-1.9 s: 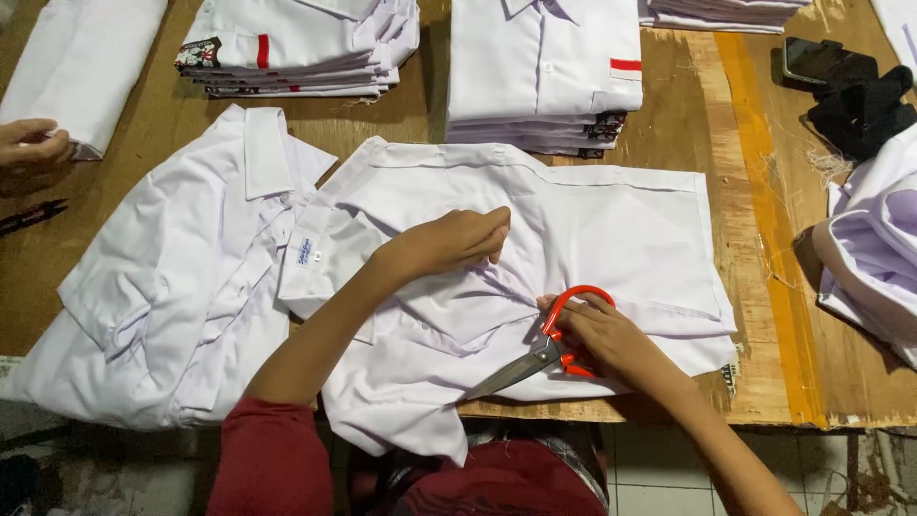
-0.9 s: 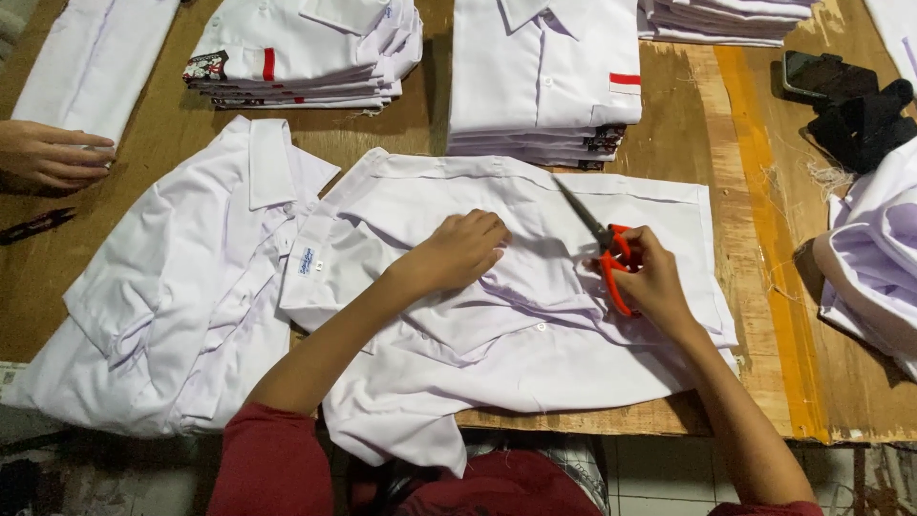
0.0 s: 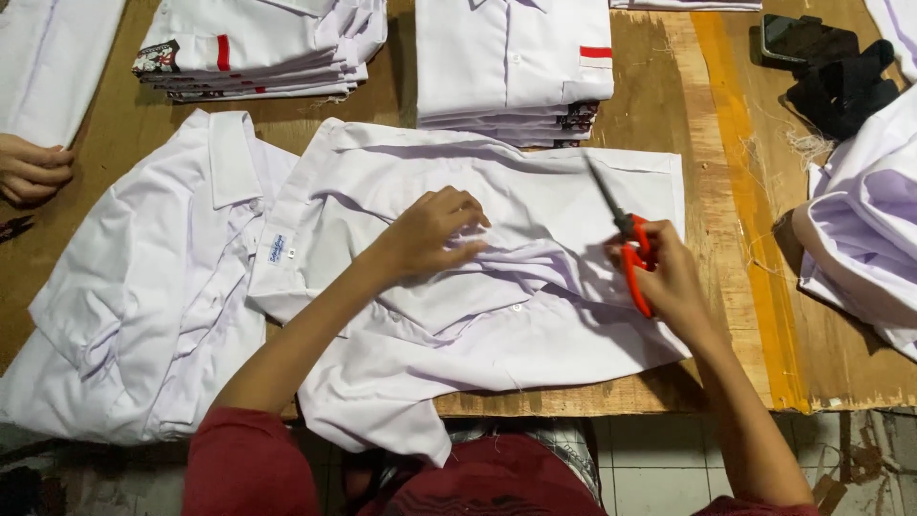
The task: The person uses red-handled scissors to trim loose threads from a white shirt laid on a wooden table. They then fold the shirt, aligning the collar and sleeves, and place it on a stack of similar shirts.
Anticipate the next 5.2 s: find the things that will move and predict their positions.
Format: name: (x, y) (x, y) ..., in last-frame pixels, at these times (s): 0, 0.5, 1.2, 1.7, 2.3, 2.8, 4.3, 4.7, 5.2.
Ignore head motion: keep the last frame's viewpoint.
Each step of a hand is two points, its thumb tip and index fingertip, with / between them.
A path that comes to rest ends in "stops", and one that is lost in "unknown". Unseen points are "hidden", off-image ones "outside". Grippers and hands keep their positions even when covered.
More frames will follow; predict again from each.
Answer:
red-handled scissors: (628, 234) (565, 243) (591, 220) (587, 216) (592, 209) (613, 182) (653, 246) (614, 308) (555, 311)
left hand: (487, 250)/(478, 232) (455, 273)/(455, 277) (438, 226)/(437, 220) (441, 223)/(438, 223) (391, 131)/(405, 111) (441, 188)/(438, 190) (481, 200)/(492, 191) (477, 185)/(475, 189) (577, 212)/(576, 206)
right hand: (604, 258)/(624, 235) (564, 265)/(576, 237) (564, 248)/(592, 219) (563, 245)/(591, 218) (566, 237)/(590, 212) (586, 213)/(611, 186) (660, 277)/(660, 241) (634, 340)/(630, 300) (574, 335)/(572, 299)

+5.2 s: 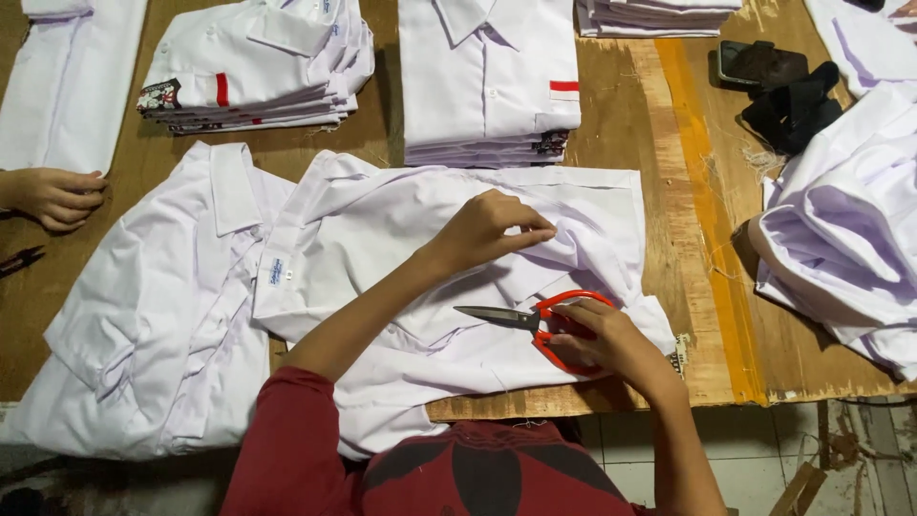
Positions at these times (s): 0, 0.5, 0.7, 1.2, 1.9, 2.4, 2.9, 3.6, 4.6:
red-handled scissors: (536, 322) (535, 325) (535, 325) (538, 321) (574, 325) (693, 277) (701, 278) stops
left hand: (550, 235)/(550, 229) (558, 299)/(569, 271) (516, 262)/(535, 237) (480, 238)/(502, 225) (557, 253)/(556, 266) (580, 340)/(584, 313) (563, 351)/(576, 342) (563, 365)/(563, 356) (559, 333)/(572, 322)
right hand: (554, 343)/(552, 310) (583, 262)/(560, 259) (621, 257)/(611, 239) (554, 332)/(551, 309) (579, 362)/(602, 333) (677, 306)/(709, 295) (639, 297)/(645, 293) (649, 295)/(661, 272) (599, 317)/(591, 299)

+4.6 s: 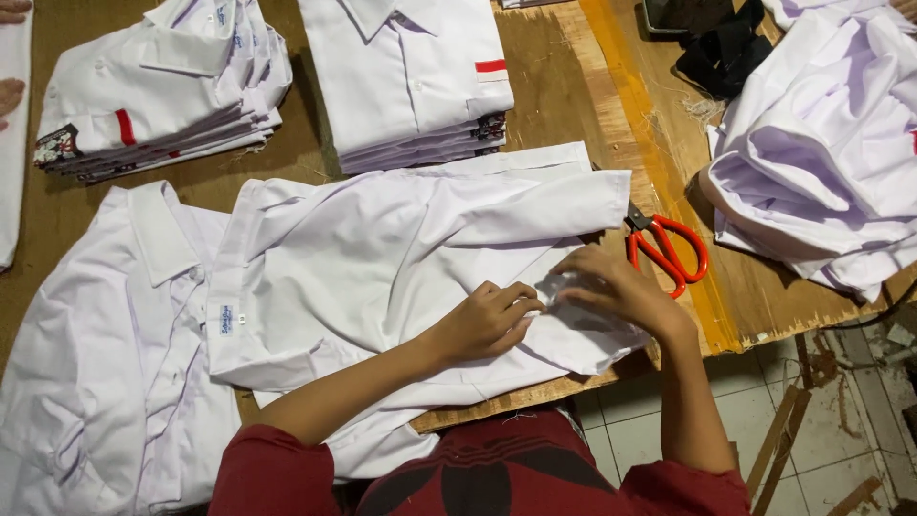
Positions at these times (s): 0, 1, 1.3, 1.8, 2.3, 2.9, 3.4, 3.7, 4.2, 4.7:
white short-sleeved shirt with blue label: (423, 287) (436, 278) (436, 263) (437, 253) (437, 254) (425, 257) (421, 259) (414, 260) (421, 255) (418, 252)
left hand: (529, 322)/(540, 308) (381, 345)/(367, 334) (338, 290)/(366, 285) (347, 278)/(328, 256) (417, 313)/(383, 249) (393, 357)/(393, 327) (370, 419)/(349, 414) (390, 355)/(393, 350) (410, 257)/(401, 242) (426, 296)/(425, 257)
right hand: (566, 297)/(557, 280) (574, 276)/(574, 266) (572, 265)/(587, 263) (587, 225)/(592, 216) (505, 264)/(492, 229) (581, 213)/(572, 204) (555, 177)/(545, 162) (530, 188)/(522, 172) (471, 296)/(465, 257) (444, 299)/(434, 267)

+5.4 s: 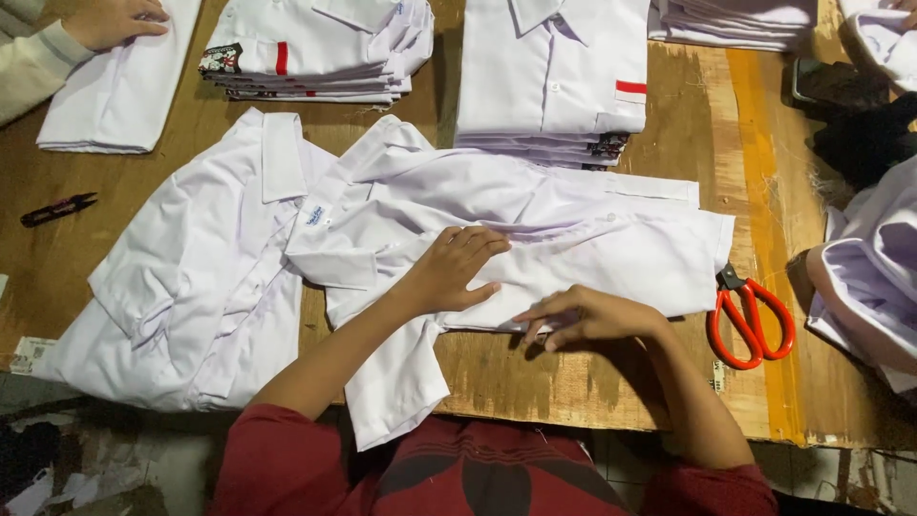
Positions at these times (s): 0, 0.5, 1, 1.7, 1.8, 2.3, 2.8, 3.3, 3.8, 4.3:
white short-sleeved shirt with blue label: (509, 244) (507, 243) (506, 243) (507, 247) (509, 249) (513, 253) (516, 270) (511, 284) (503, 284) (511, 280)
left hand: (497, 287)/(505, 247) (496, 288)/(507, 275) (495, 287)/(507, 274) (468, 238)/(465, 229) (469, 241)/(465, 229) (415, 263)/(403, 252) (373, 268)/(323, 267) (357, 325)/(363, 316) (386, 342)/(396, 350) (396, 381)/(397, 357)
right hand: (544, 355)/(512, 327) (518, 262)/(521, 254) (550, 312)/(559, 316) (569, 243)/(583, 229) (571, 246)/(594, 239) (638, 256)/(689, 261) (668, 315)/(711, 321) (705, 401)/(681, 388) (665, 360)/(643, 372) (611, 306)/(605, 296)

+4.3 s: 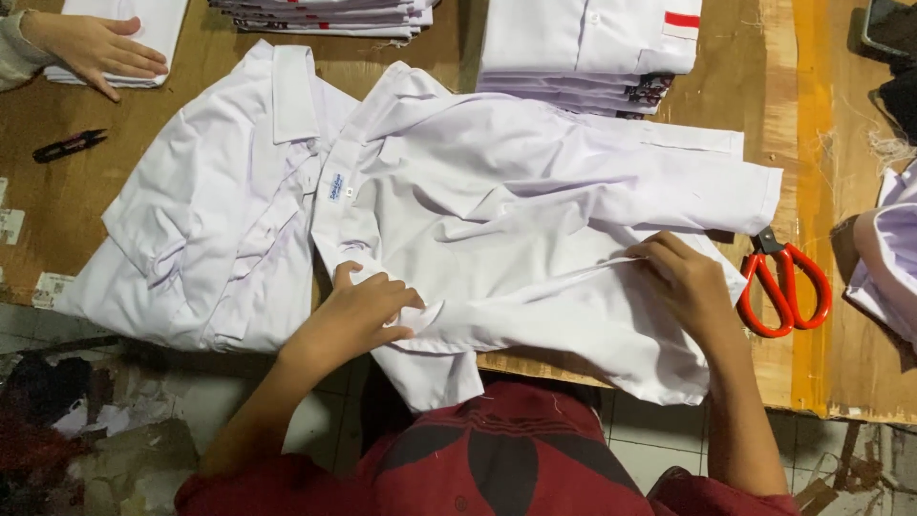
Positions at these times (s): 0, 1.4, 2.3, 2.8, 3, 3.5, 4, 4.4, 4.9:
white short-sleeved shirt with blue label: (530, 236) (535, 225) (534, 233) (526, 236) (517, 243) (514, 245) (517, 249) (517, 252) (539, 266)
left hand: (407, 335)/(409, 311) (458, 220)/(439, 154) (475, 304)/(460, 284) (443, 310)/(445, 295) (475, 296)/(470, 275) (491, 278)/(484, 271) (292, 320)/(365, 297) (337, 296)/(330, 302) (372, 221)/(365, 231)
right hand: (635, 268)/(630, 257) (598, 249)/(598, 248) (493, 265)/(488, 260) (534, 244)/(539, 242) (583, 273)/(582, 273) (762, 314)/(760, 287) (673, 389)/(686, 437) (738, 407)/(714, 401) (908, 361)/(896, 414)

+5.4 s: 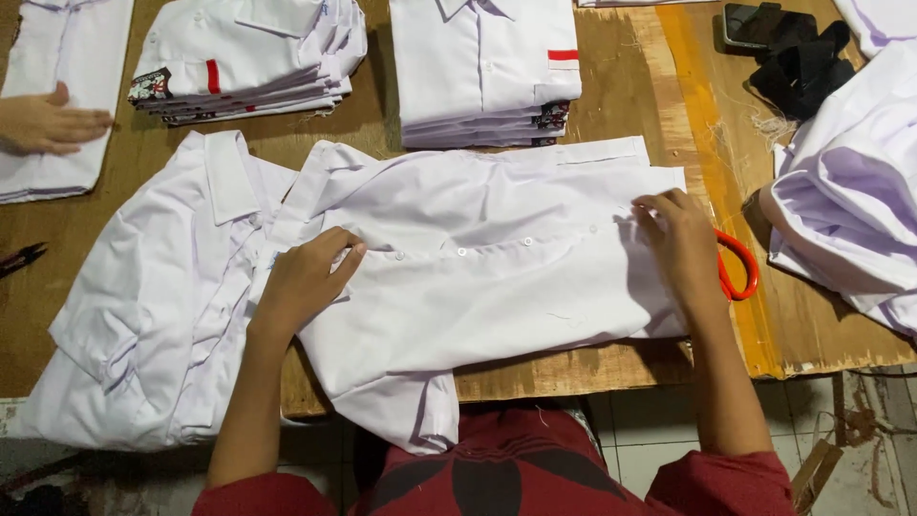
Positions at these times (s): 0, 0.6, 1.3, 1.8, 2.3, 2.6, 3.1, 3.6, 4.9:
left hand: (362, 247)/(359, 253) (358, 240)/(346, 237) (339, 216)/(343, 239) (335, 215)/(341, 236) (337, 213)/(343, 237) (337, 213)/(342, 237) (337, 217)/(342, 239) (335, 225)/(344, 241) (313, 204)/(303, 180)
right hand: (636, 217)/(634, 209) (721, 191)/(722, 182) (551, 319)/(549, 313) (579, 326)/(575, 323) (561, 326)/(559, 313) (561, 324)/(558, 321) (619, 324)/(618, 328) (725, 316)/(766, 290) (543, 274)/(529, 257)

